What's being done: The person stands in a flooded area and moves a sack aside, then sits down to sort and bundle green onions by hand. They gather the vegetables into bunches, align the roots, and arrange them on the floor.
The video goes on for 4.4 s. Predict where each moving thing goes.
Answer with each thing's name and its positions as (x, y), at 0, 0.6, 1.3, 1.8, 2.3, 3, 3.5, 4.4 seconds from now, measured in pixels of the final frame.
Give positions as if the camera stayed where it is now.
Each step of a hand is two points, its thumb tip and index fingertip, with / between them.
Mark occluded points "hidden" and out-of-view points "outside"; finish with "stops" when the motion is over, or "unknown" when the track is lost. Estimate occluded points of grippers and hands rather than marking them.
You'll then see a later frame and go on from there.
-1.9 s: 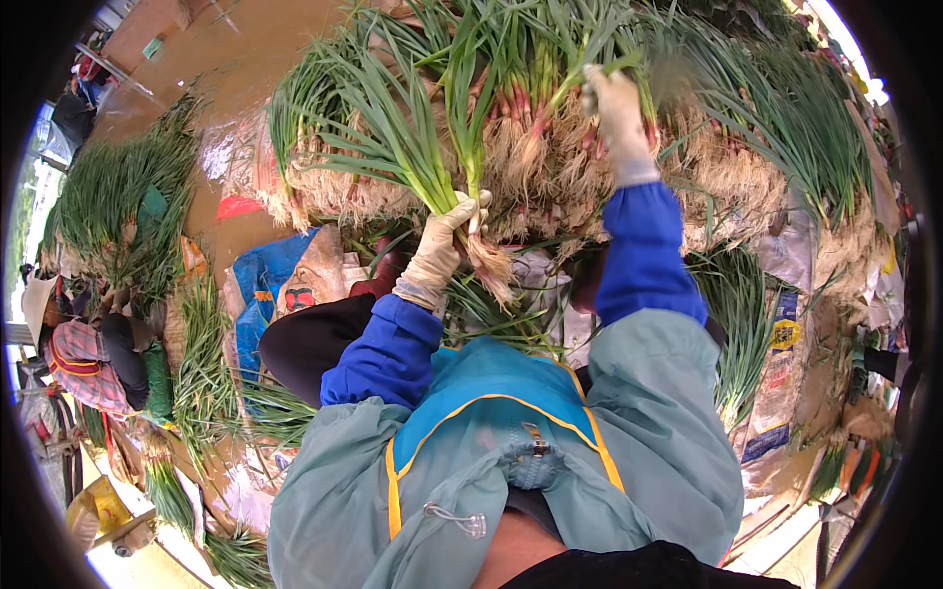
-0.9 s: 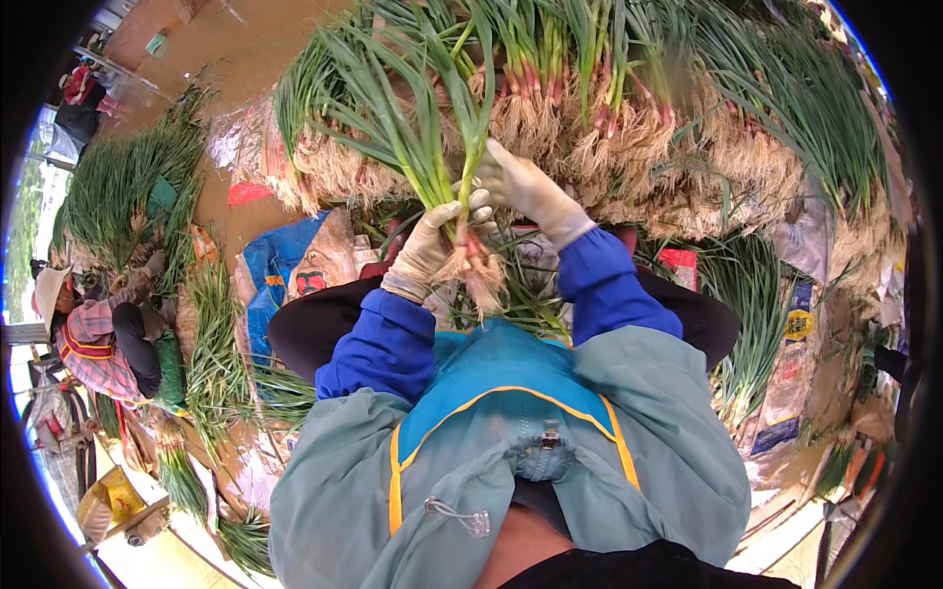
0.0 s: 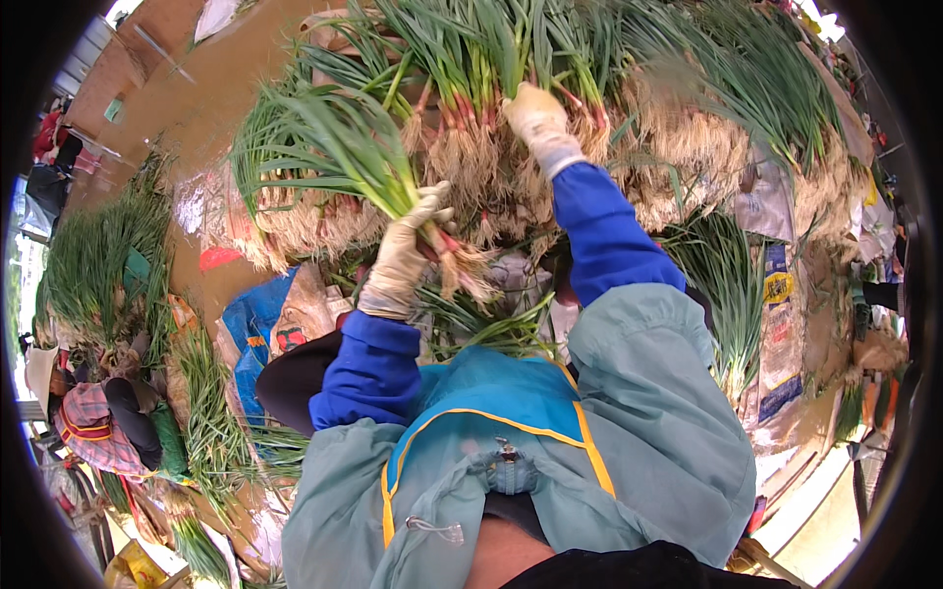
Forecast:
bunch of green onions: (380, 177) (416, 183) (341, 185) (386, 152) (368, 179) (366, 175) (367, 176) (377, 189)
left hand: (431, 201)/(435, 191) (451, 213)/(452, 206) (384, 193)/(391, 173) (442, 157)/(449, 151) (416, 193)/(426, 185) (418, 198)/(432, 190) (421, 202)/(427, 195) (427, 222)/(427, 206)
right hand: (502, 105)/(520, 112) (489, 146)/(472, 153) (505, 97)/(516, 99) (477, 144)/(490, 129) unknown

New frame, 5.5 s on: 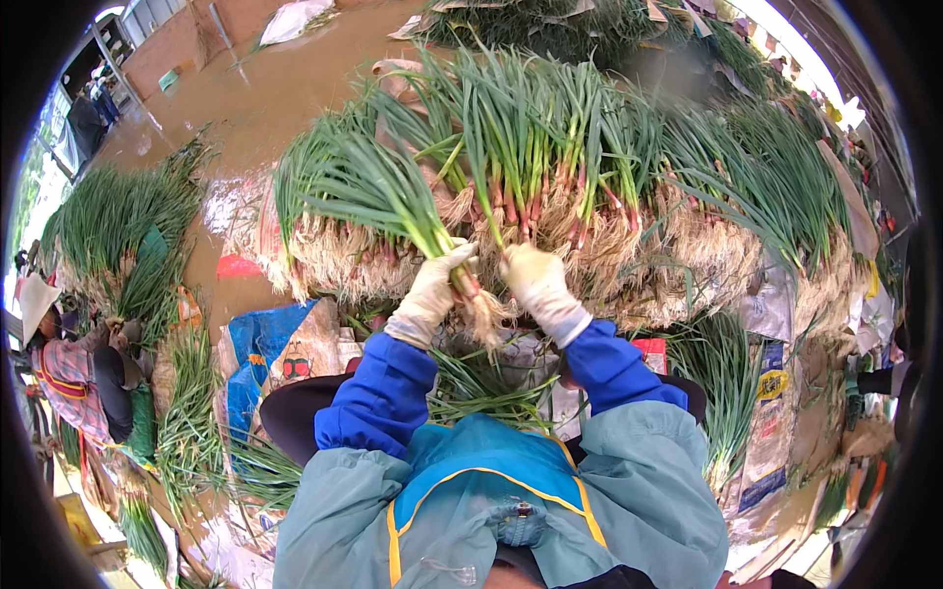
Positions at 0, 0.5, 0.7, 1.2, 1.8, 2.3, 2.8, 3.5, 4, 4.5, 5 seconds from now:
bunch of green onions: (413, 218) (428, 242) (427, 255) (399, 226) (458, 237) (450, 250) (385, 226) (455, 238) (420, 216) (444, 250) (449, 267)
left hand: (468, 249)/(466, 244) (474, 293)/(481, 291) (473, 294)/(474, 285) (460, 260)/(465, 249) (496, 286)/(498, 289) (477, 292)/(487, 281) (425, 263)/(437, 242) (474, 286)/(492, 280) (440, 259)/(459, 251) (461, 300)/(470, 285) (482, 316)/(489, 305)
right hand: (507, 258)/(512, 264) (474, 232)/(465, 236) (488, 235)/(467, 235) (508, 181)/(530, 175) (505, 254)/(493, 247) (482, 229)/(485, 226) (508, 213)/(512, 215) (488, 285)/(488, 276) (475, 248)/(486, 255) (526, 294)/(523, 304) (480, 267)/(498, 271)

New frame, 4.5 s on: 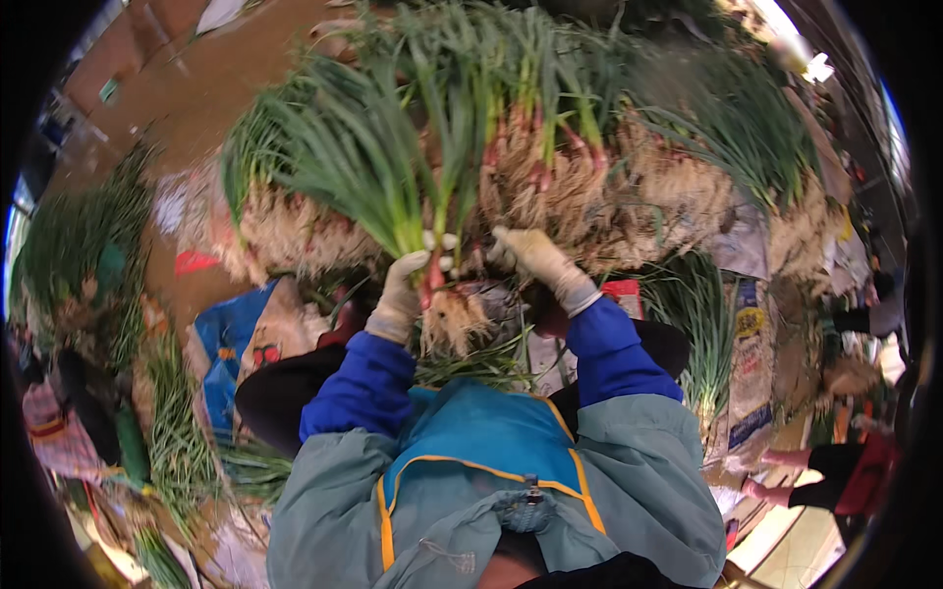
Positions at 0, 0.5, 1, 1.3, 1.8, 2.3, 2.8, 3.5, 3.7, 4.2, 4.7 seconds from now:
bunch of green onions: (398, 206) (404, 228) (396, 242) (404, 240) (375, 252) (300, 234) (356, 208) (374, 215) (369, 221) (350, 230) (369, 235)
left hand: (422, 257)/(430, 240) (446, 271)/(453, 259) (406, 286)/(431, 269) (417, 285)/(431, 274) (378, 299)/(394, 288) (319, 301)/(332, 285) (362, 273)/(390, 249) (404, 262)/(423, 247) (395, 270)/(414, 257) (367, 290)/(382, 272) (383, 286)/(399, 266)
right hand: (490, 244)/(488, 255) (439, 220)/(458, 223) (416, 248)/(416, 257) (439, 230)/(451, 229) (424, 330)/(415, 309) (433, 245)/(426, 255) (442, 276)/(443, 263) (429, 292)/(442, 283) (425, 246)/(445, 246) (445, 295)/(462, 284) (390, 244)/(391, 251)

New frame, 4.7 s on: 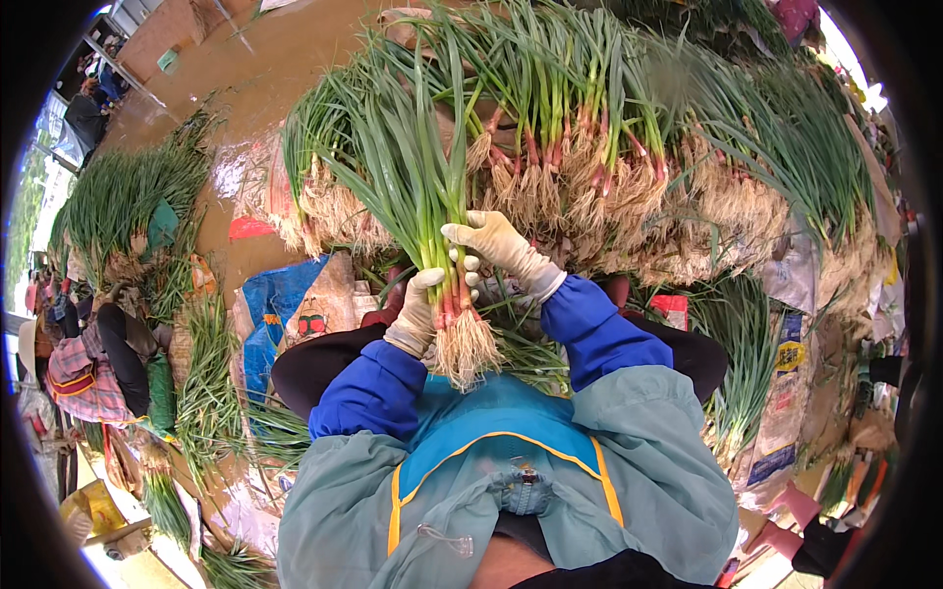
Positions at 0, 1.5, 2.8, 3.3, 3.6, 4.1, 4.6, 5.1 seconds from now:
bunch of green onions: (427, 221) (330, 407) (271, 419) stops
single green onion stalk: hidden hidden (573, 164) (491, 203) (479, 264) hidden hidden hidden
left hand: (436, 272)/(454, 254) (364, 402)/(366, 402) (505, 204)/(513, 203) (494, 238)/(500, 230) (493, 313)/(493, 301) (487, 279)/(487, 268) (459, 162)/(449, 156) (448, 215)/(466, 216)
right hand: (448, 232)/(448, 239) (562, 100)/(582, 87) (602, 118)/(597, 116) (502, 169)/(492, 171) (487, 281)/(492, 274) (500, 145)/(504, 130) (511, 169)/(510, 162) (493, 185)/(465, 205)

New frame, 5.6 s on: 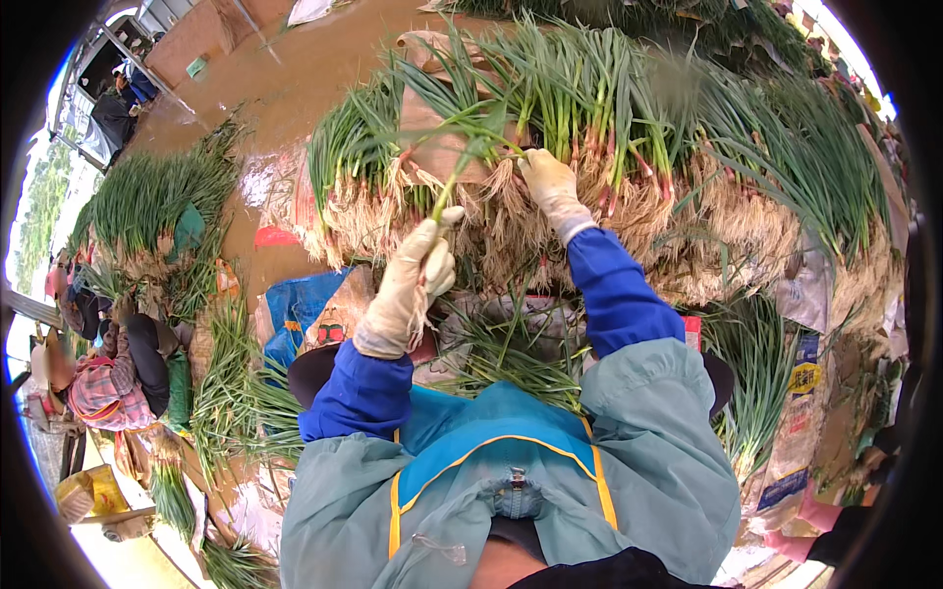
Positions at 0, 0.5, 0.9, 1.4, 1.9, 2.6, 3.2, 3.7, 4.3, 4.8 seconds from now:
small bunch of green onions: (454, 177) (437, 122) (414, 175) (470, 204) (470, 197) (443, 212) (434, 195) (357, 178) (380, 202) (386, 199)
left hand: (428, 222)/(460, 215) (458, 178)/(466, 180) (443, 218)/(466, 218) (477, 241)/(483, 241) (477, 236)/(485, 245) (439, 243)/(462, 258) (435, 235)/(460, 254) (389, 215)/(403, 207) (402, 229)/(417, 218) (414, 230)/(426, 218)
right hand: (520, 160)/(528, 163) (524, 198)/(536, 188) (524, 142)/(527, 154) (456, 272)/(472, 272) (484, 212)/(494, 230) (447, 220)/(462, 231) (444, 205)/(454, 222) (444, 171)/(438, 157) (520, 398)/(527, 402) (526, 191)/(552, 167)

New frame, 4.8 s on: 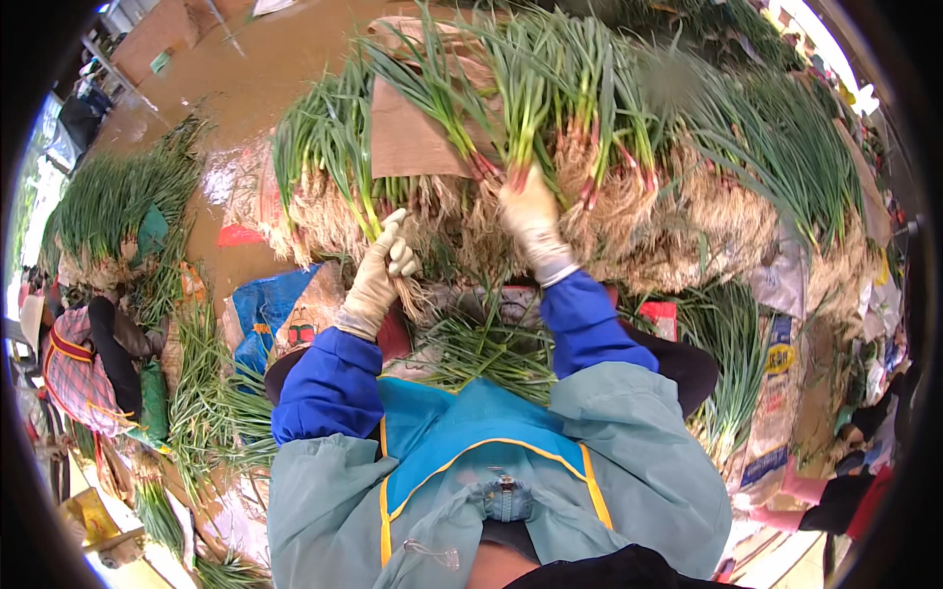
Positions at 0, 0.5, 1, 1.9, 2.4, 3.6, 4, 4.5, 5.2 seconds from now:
small bunch of green onions: (358, 191) (425, 167) (447, 192) (370, 203) (374, 197) (383, 184) (422, 188) (402, 194) (369, 192)
left hand: (389, 225)/(401, 211) (472, 197)/(476, 197) (474, 228)/(471, 231) (415, 221)/(424, 212) (424, 210)/(427, 207) (428, 202)/(425, 203) (450, 220)/(446, 219) (440, 219)/(445, 224) (391, 210)/(408, 196)
right hand: (505, 181)/(531, 157) (511, 197)/(528, 200) (466, 208)/(475, 220) (522, 348)/(527, 344) (487, 166)/(495, 169) (415, 167)/(434, 158) (441, 207)/(456, 207) (473, 161)/(462, 165) (523, 176)/(503, 183)

